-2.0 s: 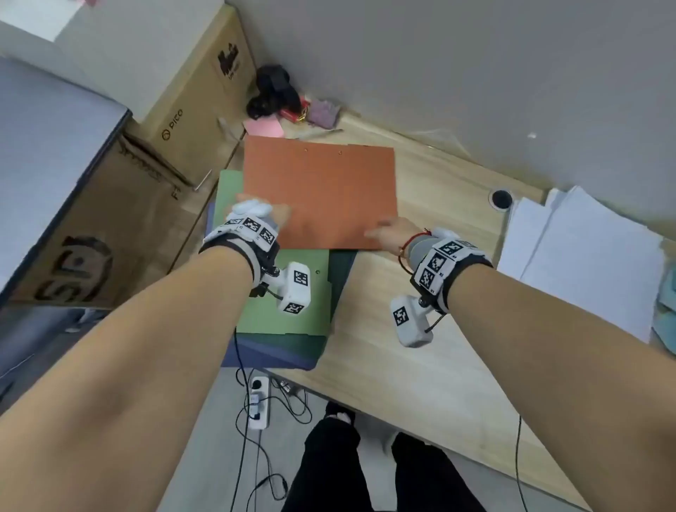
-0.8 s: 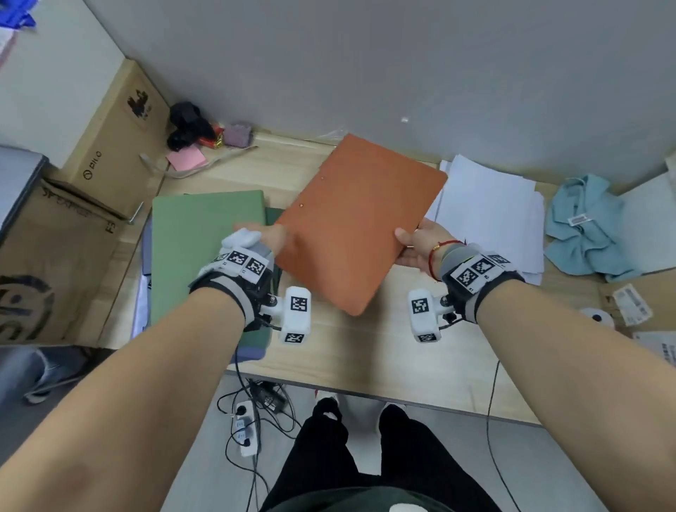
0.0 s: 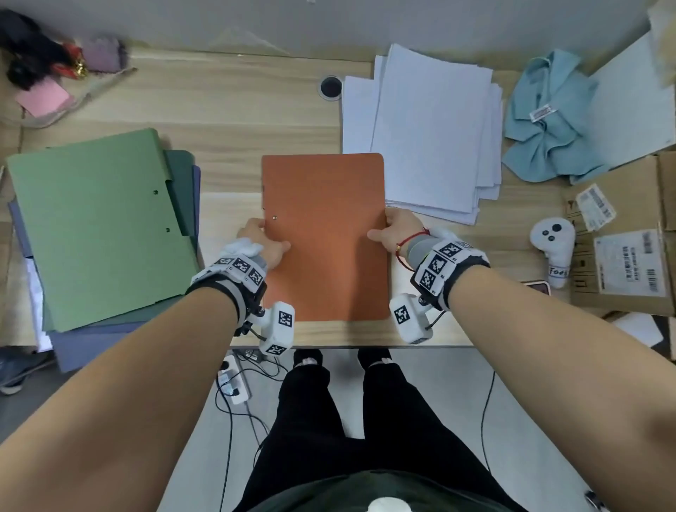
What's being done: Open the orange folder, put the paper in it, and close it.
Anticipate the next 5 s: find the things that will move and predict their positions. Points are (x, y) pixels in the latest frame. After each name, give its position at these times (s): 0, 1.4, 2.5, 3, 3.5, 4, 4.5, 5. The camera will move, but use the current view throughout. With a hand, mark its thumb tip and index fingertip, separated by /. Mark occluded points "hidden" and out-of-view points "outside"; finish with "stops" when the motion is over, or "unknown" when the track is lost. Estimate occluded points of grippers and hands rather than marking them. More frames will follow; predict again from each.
orange folder: (325, 236) (329, 239) (270, 240) (271, 242) (246, 206) (303, 182) (279, 234) (277, 262)
left hand: (290, 243)/(262, 225) (305, 240)/(272, 237) (154, 196)/(127, 152) (142, 201)/(114, 173) (132, 31)/(122, 9) (185, 116)/(187, 148) (238, 112)/(233, 127) (269, 180)/(269, 169)
right hand: (369, 233)/(376, 222) (372, 219)/(384, 222) (267, 228)/(285, 236) (272, 232)/(288, 232) (252, 107)/(277, 111) (387, 139)/(401, 150) (424, 188)/(429, 198) (389, 231)/(396, 237)

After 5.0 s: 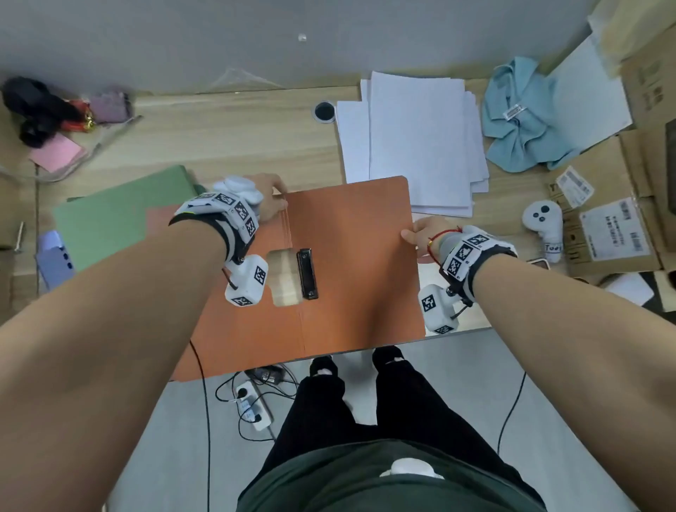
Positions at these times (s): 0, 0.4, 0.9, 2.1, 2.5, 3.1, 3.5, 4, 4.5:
orange folder: (298, 277) (316, 282) stops
sheaf of white paper: (418, 139) (418, 139) (422, 135) (341, 112) (354, 159) (355, 166) (348, 157) (342, 200) (349, 242)
left hand: (286, 201)/(283, 191) (333, 186)/(321, 177) (400, 160)/(359, 155) (307, 154)/(280, 141) (313, 164)/(291, 146) (302, 180)/(299, 186) (294, 175)/(287, 184) (297, 202)/(276, 206) (310, 237)/(299, 240)
right hand: (401, 232)/(407, 237) (429, 203)/(433, 207) (447, 163)/(443, 157) (388, 142)/(388, 121) (381, 161)/(388, 144) (389, 173)/(391, 155) (382, 176)/(386, 171) (361, 178)/(371, 180) (369, 230)/(390, 232)

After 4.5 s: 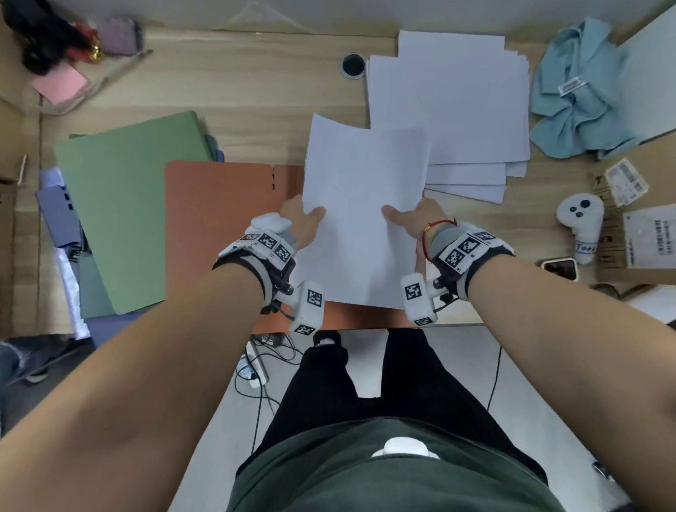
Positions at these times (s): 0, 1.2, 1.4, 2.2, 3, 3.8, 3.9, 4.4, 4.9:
orange folder: (238, 216) (238, 216) (238, 216) (238, 216) (238, 216) (238, 216) (238, 216) (238, 216) (279, 240)
sheaf of white paper: (361, 214) (379, 240) (376, 239) (370, 238) (367, 238) stops
left hand: (320, 205)/(309, 206) (324, 241)/(312, 239) (317, 237)/(306, 238) (313, 245)/(310, 235) (316, 248)/(312, 237) (311, 234)/(305, 236) (320, 240)/(305, 235) (328, 233)/(303, 230) (230, 230)/(174, 228)
right hand: (385, 204)/(407, 209) (408, 231)/(429, 229) (405, 233)/(424, 233) (393, 233)/(415, 239) (391, 231)/(416, 236) (388, 232)/(417, 228) (387, 232)/(418, 227) (410, 241)/(426, 233) (326, 246)/(326, 218)

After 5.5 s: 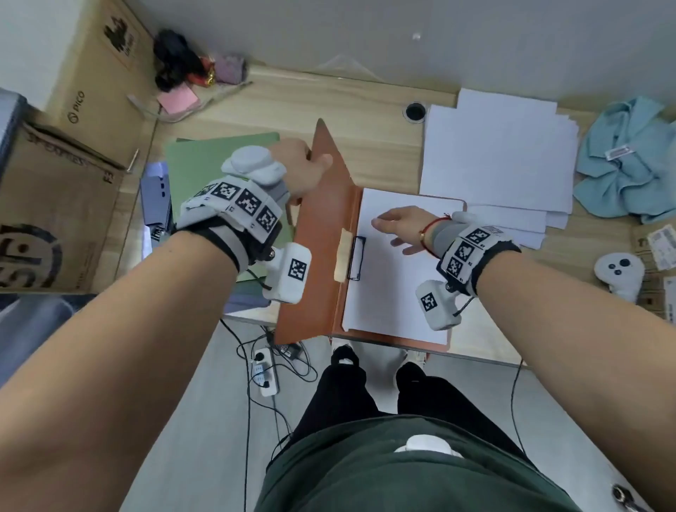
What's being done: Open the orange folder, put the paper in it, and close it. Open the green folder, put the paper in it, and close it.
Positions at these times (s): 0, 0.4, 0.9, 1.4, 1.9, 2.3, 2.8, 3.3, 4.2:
orange folder: (333, 248) (407, 261) (402, 265) (362, 184) (355, 142) (357, 139) (360, 125) stops
green folder with dark inside: (206, 174) (206, 174) (206, 174) (206, 174) (206, 174) (206, 174) (232, 205) (246, 198) (424, 99)
left hand: (330, 152)/(308, 177) (402, 209)/(384, 221) (384, 243)/(348, 243) (333, 200)/(307, 213) (322, 165)/(305, 149) (328, 166)/(310, 145) (246, 184)/(234, 177) (261, 165)/(239, 158) (367, 106)/(373, 86)
right hand: (371, 219)/(375, 222) (447, 202)/(446, 213) (438, 248)/(450, 254) (402, 156)/(414, 160) (367, 170)/(388, 160) (374, 168)/(388, 149) (288, 187)/(295, 196) (274, 209)/(279, 205) (482, 176)/(479, 147)

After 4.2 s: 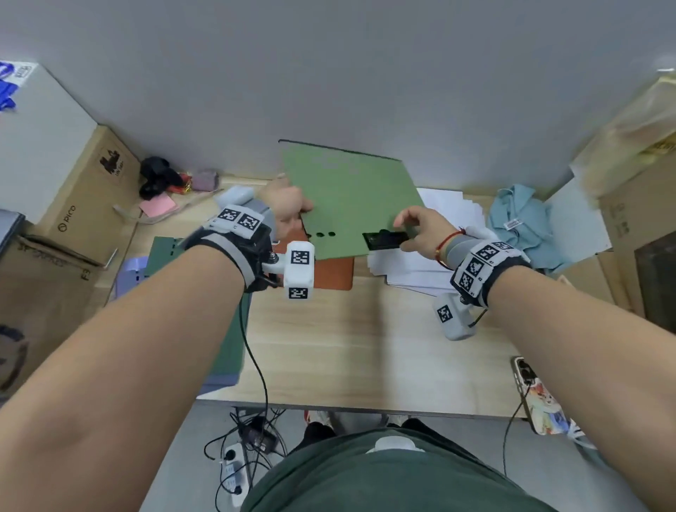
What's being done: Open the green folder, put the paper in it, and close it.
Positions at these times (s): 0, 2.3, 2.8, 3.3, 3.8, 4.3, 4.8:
green folder with dark inside: (351, 201) (326, 316) (322, 318) (331, 323) stops
sheaf of white paper: (433, 238) (433, 238) (433, 238) (433, 238) (425, 222) (424, 176) (388, 210)
left hand: (309, 207)/(312, 194) (266, 305)/(256, 282) (307, 293)/(309, 292) (389, 273)/(390, 260) (383, 283)/(389, 260) (388, 244)/(360, 206) (353, 220)/(347, 213)
right hand: (405, 250)/(397, 230) (413, 317)/(420, 295) (410, 296)/(416, 286) (438, 256)/(439, 262) (441, 247)/(448, 259) (465, 190)/(463, 198) (430, 217)/(425, 215)

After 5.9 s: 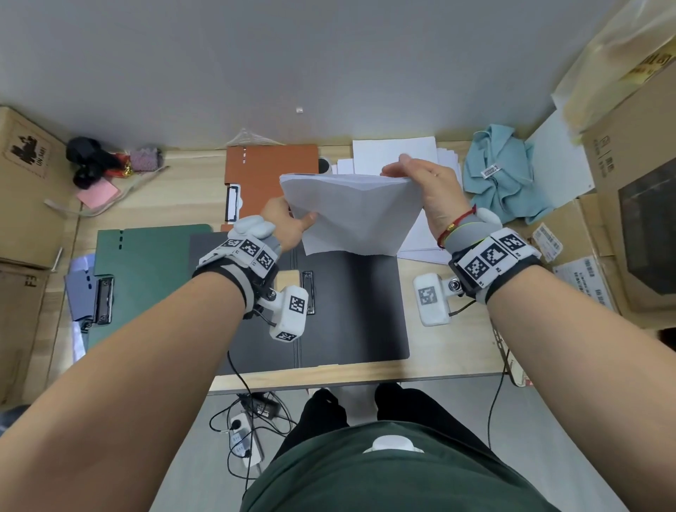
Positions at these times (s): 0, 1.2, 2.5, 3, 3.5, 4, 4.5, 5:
sheaf of white paper: (354, 213) (346, 234) (360, 281) (352, 282) stops
left hand: (316, 212)/(304, 207) (313, 230)/(302, 224) (309, 290)/(303, 293) (300, 294)/(299, 288) (312, 294)/(306, 292) (318, 286)/(306, 287) (315, 290)/(299, 289) (318, 289)/(296, 291)
right hand: (401, 156)/(385, 172) (366, 237)/(374, 236) (382, 289)/(390, 286) (372, 290)/(384, 289) (370, 293)/(384, 293) (370, 292)/(383, 293) (372, 291)/(390, 292) (395, 310)/(407, 309)

